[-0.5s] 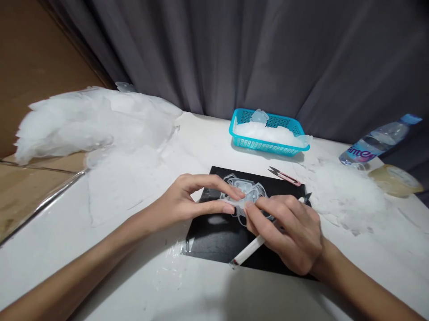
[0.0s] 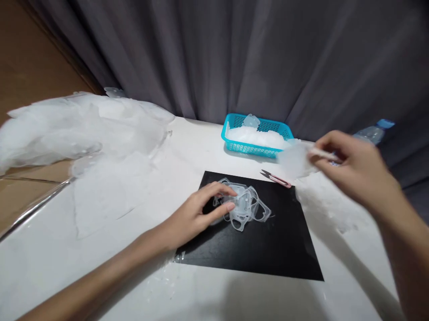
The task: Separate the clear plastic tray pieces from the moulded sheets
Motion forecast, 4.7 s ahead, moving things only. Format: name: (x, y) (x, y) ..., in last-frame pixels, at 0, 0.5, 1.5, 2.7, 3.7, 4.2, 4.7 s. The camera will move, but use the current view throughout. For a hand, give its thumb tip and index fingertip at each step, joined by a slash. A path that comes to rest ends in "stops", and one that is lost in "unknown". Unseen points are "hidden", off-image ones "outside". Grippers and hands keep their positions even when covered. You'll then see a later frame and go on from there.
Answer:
white-handled craft knife: (326, 155) (277, 174) (252, 193) (286, 234) (279, 251) (278, 257) (277, 264)
clear plastic tray piece: (239, 202) (239, 202) (236, 204) (239, 216) (243, 213) stops
tangled clear plastic sheet remnant: (244, 206) (247, 204) (231, 210) (237, 213) (237, 206) stops
left hand: (234, 206)/(237, 198) (228, 220)/(233, 223) (231, 227)/(232, 228) (215, 227)/(234, 224) (233, 250)/(232, 247) (232, 243)/(234, 248) (229, 241)/(233, 249)
right hand: (312, 159)/(316, 162) (271, 181)/(273, 174) (245, 200)/(250, 204) (254, 230)/(253, 232) (248, 242)/(243, 242) (247, 240)/(245, 244) (245, 237)/(241, 239)

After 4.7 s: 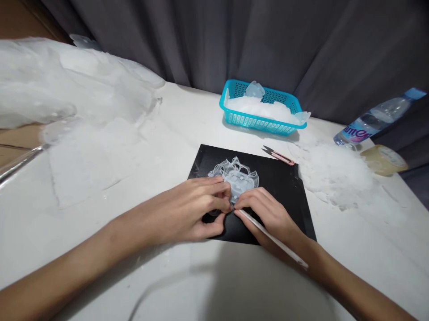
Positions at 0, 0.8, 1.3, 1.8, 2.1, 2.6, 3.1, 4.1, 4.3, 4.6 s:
white-handled craft knife: (271, 237) (278, 225) (286, 222) (277, 241) (274, 242) (278, 242) (278, 245) (322, 190) (317, 226) (304, 225)
clear plastic tray piece: (240, 186) (241, 185) (241, 188) (240, 186) (240, 186) (239, 179) (240, 182) (259, 170) (234, 190) (233, 195)
tangled clear plastic sheet remnant: (234, 178) (234, 179) (234, 180) (234, 179) (233, 179) (223, 176) (227, 176) (234, 184) (244, 181) (244, 181)
left hand: (222, 215)/(226, 223) (231, 218)/(233, 217) (226, 215)/(231, 217) (228, 215)/(227, 222) (225, 214)/(224, 222) (243, 203)/(239, 217) (246, 199)/(239, 208) (229, 192)/(210, 195) (243, 196)/(247, 183) (244, 189)/(240, 196)
right hand: (240, 211)/(236, 213) (242, 209)/(239, 211) (248, 208)/(252, 217) (246, 209)/(245, 214) (244, 212)/(240, 209) (248, 203)/(245, 206) (249, 207)/(241, 210) (283, 171)/(283, 174) (277, 208)/(262, 212) (281, 189)/(264, 189)

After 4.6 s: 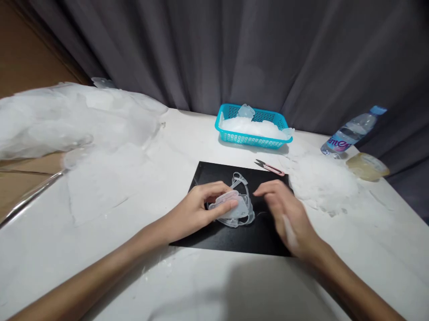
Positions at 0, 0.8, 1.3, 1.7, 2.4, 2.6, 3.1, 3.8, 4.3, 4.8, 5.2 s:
white-handled craft knife: (288, 229) (262, 237) (266, 238) (276, 230) (261, 231) (260, 232) (260, 232) (284, 204) (333, 182) (323, 182) (262, 237)
clear plastic tray piece: (229, 206) (221, 218) (197, 183) (219, 201) (219, 216) (220, 223) (220, 231) (216, 203) (219, 209) (222, 208) (225, 215)
tangled clear plastic sheet remnant: (241, 202) (237, 205) (229, 196) (240, 205) (237, 198) (235, 196) (235, 195) (255, 199) (297, 178) (303, 179) hidden
left hand: (238, 200)/(235, 206) (240, 210)/(237, 212) (206, 164)/(201, 171) (228, 188)/(223, 188) (236, 210)/(230, 208) (238, 214)/(234, 216) (242, 216)/(235, 224) (225, 184)/(223, 191) (226, 183)/(228, 195) (226, 181)/(230, 193) (233, 194)/(234, 200)
right hand: (267, 198)/(255, 200) (245, 214)/(240, 215) (254, 210)/(253, 220) (256, 206)/(246, 190) (241, 213)/(239, 219) (243, 213)/(239, 218) (237, 222)/(243, 225) (264, 192)/(266, 178) (309, 167)/(312, 168) (311, 169)/(313, 164) (245, 220)/(241, 212)

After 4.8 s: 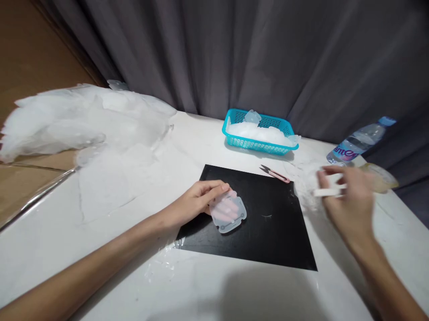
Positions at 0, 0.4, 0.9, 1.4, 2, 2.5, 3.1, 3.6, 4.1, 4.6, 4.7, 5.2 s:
white-handled craft knife: (331, 192) (268, 244) (270, 246) (271, 241) (272, 235) (276, 234) (274, 231) (273, 237) (272, 233) stops
clear plastic tray piece: (228, 212) (231, 219) (231, 218) (237, 219) (242, 221) (242, 221) (240, 215) stops
left hand: (234, 185)/(236, 198) (240, 199)/(239, 205) (239, 212)/(239, 208) (242, 208)/(239, 211) (242, 208)/(245, 213) (241, 209)/(244, 213) (233, 205)/(240, 210) (235, 206)/(239, 214) (241, 209)/(241, 211) (239, 206)/(241, 209) (239, 204)/(240, 208) (239, 202)/(239, 207)
right hand: (319, 178)/(321, 173) (250, 225)/(247, 217) (257, 224)/(248, 215) (259, 217)/(250, 210) (260, 210)/(256, 207) (263, 211)/(256, 200) (256, 214)/(254, 201) (258, 214)/(252, 201) (255, 215)/(250, 208) (257, 215)/(251, 210) (258, 214)/(251, 211) (258, 214)/(253, 214)

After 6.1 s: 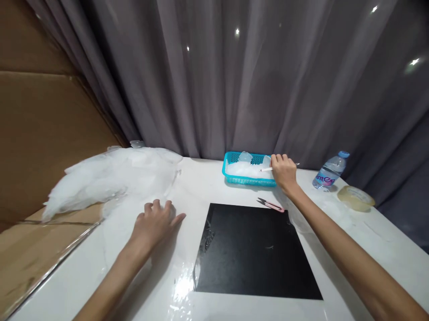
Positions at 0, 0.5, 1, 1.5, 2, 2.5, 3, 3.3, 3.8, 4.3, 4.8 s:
white-handled craft knife: (278, 168) (259, 177) (172, 241) (178, 251) (244, 209) (267, 198) (251, 216) (251, 228) (260, 199) (258, 200) (278, 198)
moulded clear plastic sheet of six trays: hidden hidden (156, 222) (163, 226) (204, 250) (253, 261) (237, 268) (241, 258) (267, 245) (267, 246) (263, 246)
left hand: (181, 213)/(168, 210) (170, 226)/(165, 212) (167, 204)/(168, 206) (178, 199)/(169, 213) (220, 233)/(209, 242) (246, 214)/(244, 219) (244, 235)/(241, 230) (238, 233)/(239, 230) (253, 260)/(243, 257) outside/(291, 286) outside/(269, 306)
right hand: (273, 159)/(271, 163) (251, 169)/(254, 174) (174, 229)/(177, 225) (184, 232)/(180, 235) (232, 203)/(227, 192) (270, 203)/(269, 198) (254, 232)/(254, 220) (254, 234)/(258, 228) (259, 203)/(261, 206) (255, 204)/(258, 205) (265, 193)/(267, 211)

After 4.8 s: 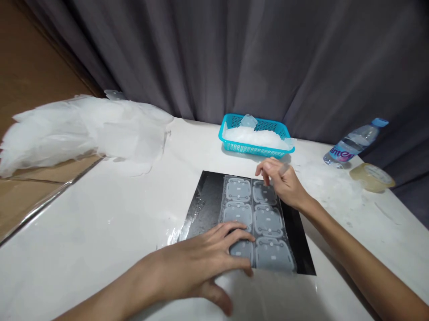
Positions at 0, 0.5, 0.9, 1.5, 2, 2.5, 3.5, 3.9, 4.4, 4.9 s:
white-handled craft knife: (282, 170) (268, 188) (268, 201) (265, 207) (264, 220) (264, 222) (307, 166) (296, 187) (272, 204) (273, 204)
clear plastic tray piece: (238, 189) (237, 189) (237, 189) (237, 189) (237, 189) (237, 189) (266, 164) (242, 184) (225, 190) (224, 196)
left hand: (234, 318)/(254, 282) (240, 213)/(239, 194) (241, 210)/(239, 193) (239, 212)/(237, 193) (240, 213)/(238, 193) (239, 209)/(227, 186) (237, 209)/(229, 212) (243, 204)/(236, 176) (240, 191)/(227, 188) (242, 194)/(233, 195)
right hand: (265, 164)/(264, 185) (244, 199)/(245, 201) (245, 204)/(244, 204) (244, 205)/(243, 207) (243, 207)/(242, 211) (242, 208)/(238, 206) (279, 159)/(276, 161) (259, 189)/(254, 191) (244, 195)/(241, 194) (242, 199)/(241, 201)

